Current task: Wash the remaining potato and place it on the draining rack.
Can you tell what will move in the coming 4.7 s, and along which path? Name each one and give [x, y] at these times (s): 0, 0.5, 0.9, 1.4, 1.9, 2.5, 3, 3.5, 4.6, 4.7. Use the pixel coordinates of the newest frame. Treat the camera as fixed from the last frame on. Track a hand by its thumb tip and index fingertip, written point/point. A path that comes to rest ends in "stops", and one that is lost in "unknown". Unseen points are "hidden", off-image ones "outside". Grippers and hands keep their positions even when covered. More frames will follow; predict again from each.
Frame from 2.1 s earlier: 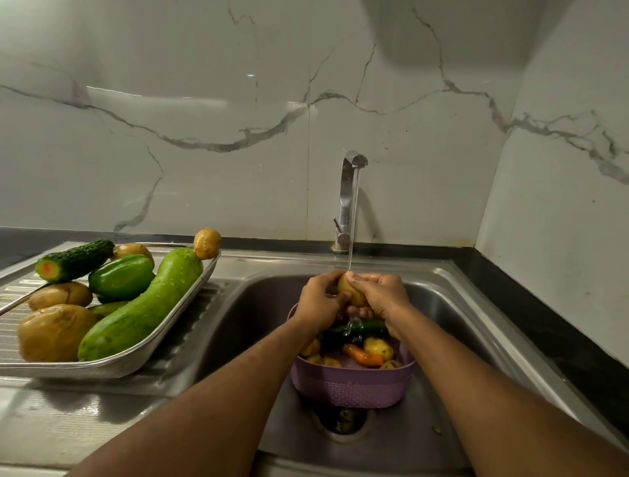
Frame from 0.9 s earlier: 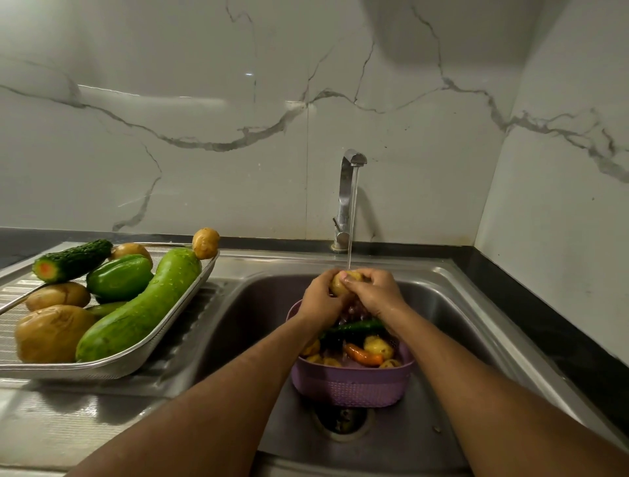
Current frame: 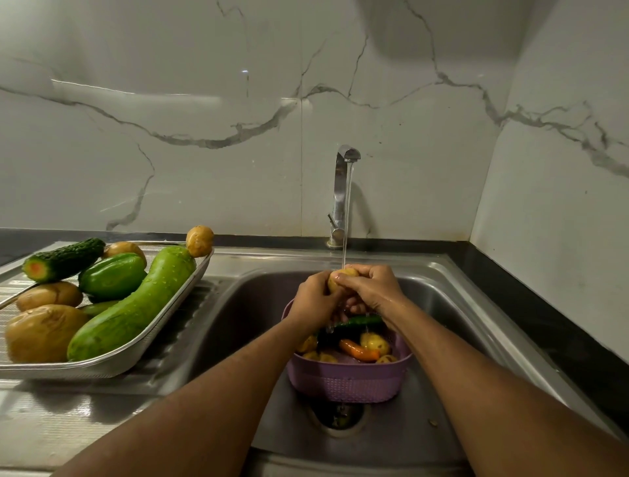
small yellow potato: [342, 279] [346, 289] [346, 282] [343, 277] [344, 274] [343, 272] [335, 269] stops
left hand: [344, 285]/[344, 282] [340, 276]/[345, 280] [339, 274]/[345, 271] [329, 267]/[341, 281] [329, 267]/[342, 276] [327, 265]/[341, 271] [320, 264]/[328, 257] [322, 264]/[335, 265] [320, 263]/[331, 257] [319, 261]/[331, 260]
right hand: [336, 275]/[340, 275] [341, 267]/[339, 272] [349, 259]/[347, 268] [346, 256]/[348, 263] [350, 252]/[351, 260] [345, 249]/[351, 257] [340, 260]/[346, 253] [340, 261]/[350, 258] [335, 261]/[343, 251] [336, 258]/[344, 252]

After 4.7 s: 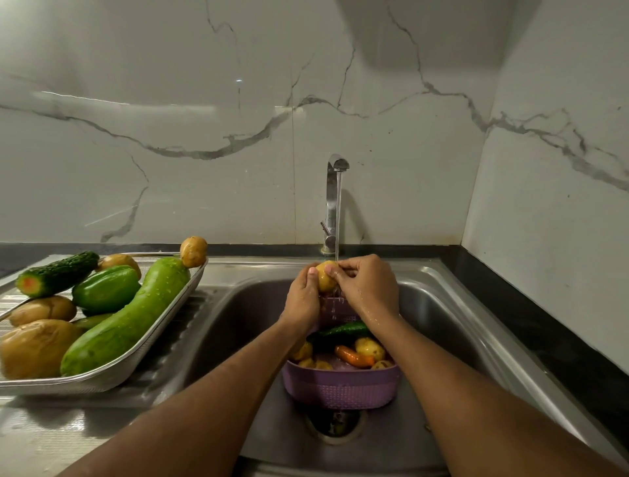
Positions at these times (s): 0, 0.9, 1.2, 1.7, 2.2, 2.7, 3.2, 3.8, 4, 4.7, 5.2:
small yellow potato: [327, 276] [327, 277] [334, 278] [332, 279] [330, 277] [328, 279] [328, 275] [339, 283] [340, 287] [334, 277] [337, 285]
left hand: [312, 269]/[324, 267] [307, 271]/[322, 273] [314, 271]/[330, 271] [312, 270]/[326, 274] [310, 268]/[324, 270] [311, 269]/[323, 270] [309, 272]/[329, 284] [333, 277]/[339, 280] [340, 287]/[340, 278] [341, 287]/[339, 269] [332, 274]/[335, 271]
right hand: [329, 266]/[336, 260] [337, 266]/[334, 267] [341, 258]/[345, 265] [339, 265]/[337, 268] [337, 263]/[337, 268] [335, 263]/[336, 269] [330, 266]/[332, 259] [346, 258]/[340, 270] [345, 270]/[338, 269] [326, 265]/[330, 265] [346, 268]/[338, 278]

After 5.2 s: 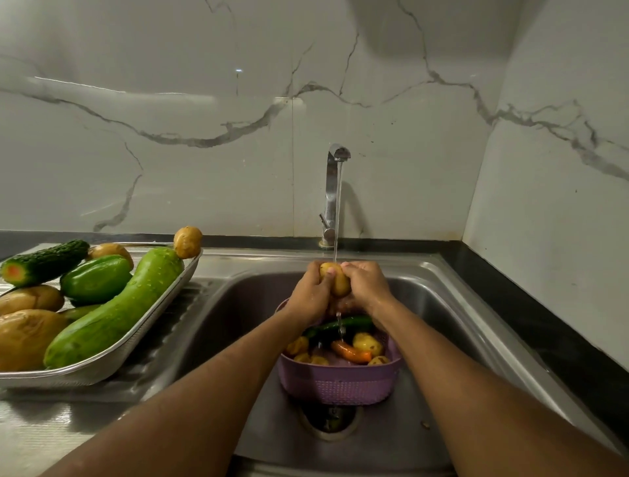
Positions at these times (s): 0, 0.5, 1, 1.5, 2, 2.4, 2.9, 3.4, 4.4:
small yellow potato: [335, 279] [327, 274] [326, 269] [325, 265] [332, 271] [342, 286] [336, 265] [334, 279] [326, 279]
left hand: [330, 268]/[334, 265] [320, 261]/[352, 282] [342, 258]/[353, 259] [320, 258]/[339, 272] [323, 258]/[338, 256] [334, 265]/[342, 274] [342, 263]/[337, 253] [320, 263]/[338, 294] [315, 265]/[333, 292]
right hand: [344, 262]/[336, 272] [330, 266]/[326, 260] [342, 254]/[327, 258] [330, 258]/[327, 251] [340, 257]/[328, 270] [335, 291]/[330, 267] [351, 254]/[335, 264] [342, 248]/[340, 277] [334, 253]/[332, 282]

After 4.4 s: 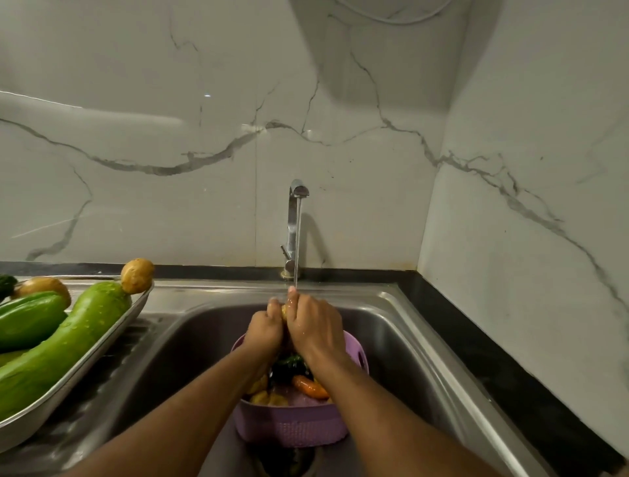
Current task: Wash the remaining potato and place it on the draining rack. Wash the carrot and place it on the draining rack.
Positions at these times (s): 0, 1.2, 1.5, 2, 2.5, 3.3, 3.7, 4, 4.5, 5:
small yellow potato: [286, 313] [293, 339] [295, 346] [170, 250] [72, 281] hidden hidden hidden hidden hidden
round golden potato: [138, 275] [138, 275] [138, 275] [138, 275] [138, 275] [118, 264] [75, 281] stops
small yellow-brown potato: [277, 399] [277, 399] [277, 399] [277, 399] [277, 399] [277, 399] [277, 399] [277, 399] [282, 388] [288, 376]
left hand: [275, 298]/[293, 326] [293, 305]/[296, 315] [293, 338]/[287, 338] [176, 257]/[174, 231] [81, 280]/[70, 256] [123, 280]/[136, 254] [57, 319]/[109, 250] [154, 277]/[181, 244] [287, 413]/[285, 405] [283, 399]/[290, 397]
right hand: [294, 287]/[292, 315] [307, 287]/[307, 321] [303, 316]/[300, 339] [292, 312]/[287, 336] [289, 334]/[286, 345] [288, 344]/[285, 350] [291, 345]/[287, 349] [295, 346]/[295, 352] [306, 373]/[310, 382] [312, 355]/[306, 367]

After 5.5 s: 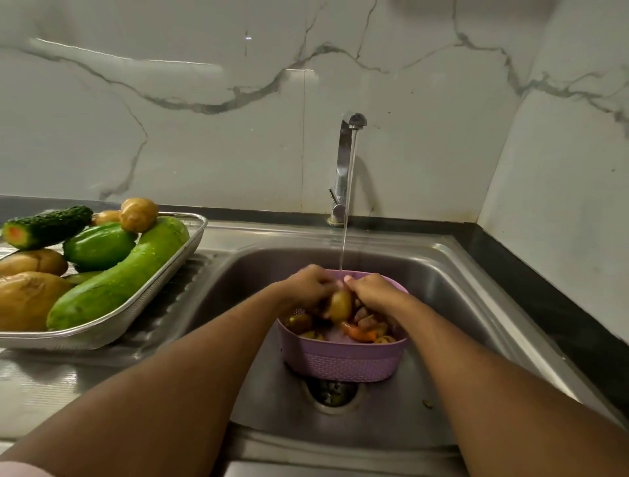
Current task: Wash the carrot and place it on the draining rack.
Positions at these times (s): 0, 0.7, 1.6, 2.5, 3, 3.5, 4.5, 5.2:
small yellow-brown potato: [339, 304] hidden hidden [352, 257] [357, 246] [346, 244] [354, 252] [342, 252]
left hand: [338, 286]/[339, 299] [334, 239]/[347, 245] [353, 241]/[364, 242] [349, 238]/[358, 238] [348, 236]/[360, 228] [342, 218]/[348, 234] [352, 239]/[355, 233] [339, 230]/[337, 238]
right hand: [346, 278]/[346, 294] [347, 233]/[344, 247] [349, 232]/[342, 247] [354, 235]/[343, 239] [362, 232]/[346, 232] [353, 227]/[340, 225] [358, 233]/[344, 231] [331, 271]/[333, 238]

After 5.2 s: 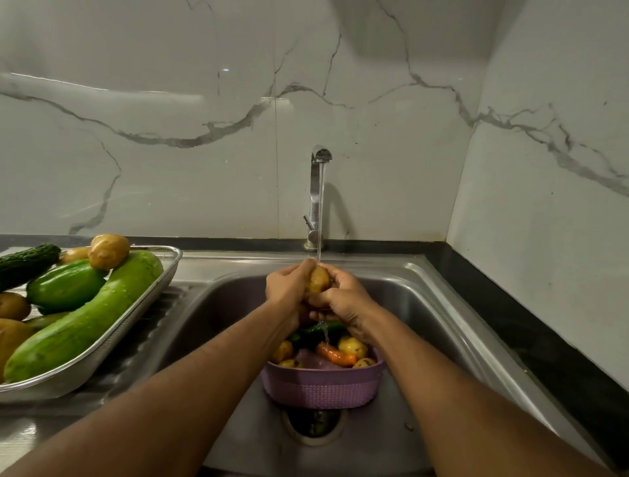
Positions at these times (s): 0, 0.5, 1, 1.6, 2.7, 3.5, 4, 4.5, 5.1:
small yellow-brown potato: [317, 280] [327, 272] [325, 271] [314, 268] [327, 274] [326, 280] [317, 273] [325, 280] [311, 279]
left hand: [314, 260]/[313, 266] [326, 267]/[333, 261] [319, 259]/[328, 257] [317, 251]/[318, 250] [324, 255]/[332, 259] [327, 265]/[333, 267] [326, 267]/[323, 265] [330, 267]/[331, 273] [304, 265]/[315, 272]
right hand: [308, 300]/[309, 266] [316, 285]/[320, 264] [313, 284]/[317, 255] [309, 280]/[313, 254] [320, 288]/[320, 258] [322, 293]/[321, 266] [316, 292]/[316, 272] [318, 297]/[319, 286] [307, 296]/[307, 291]

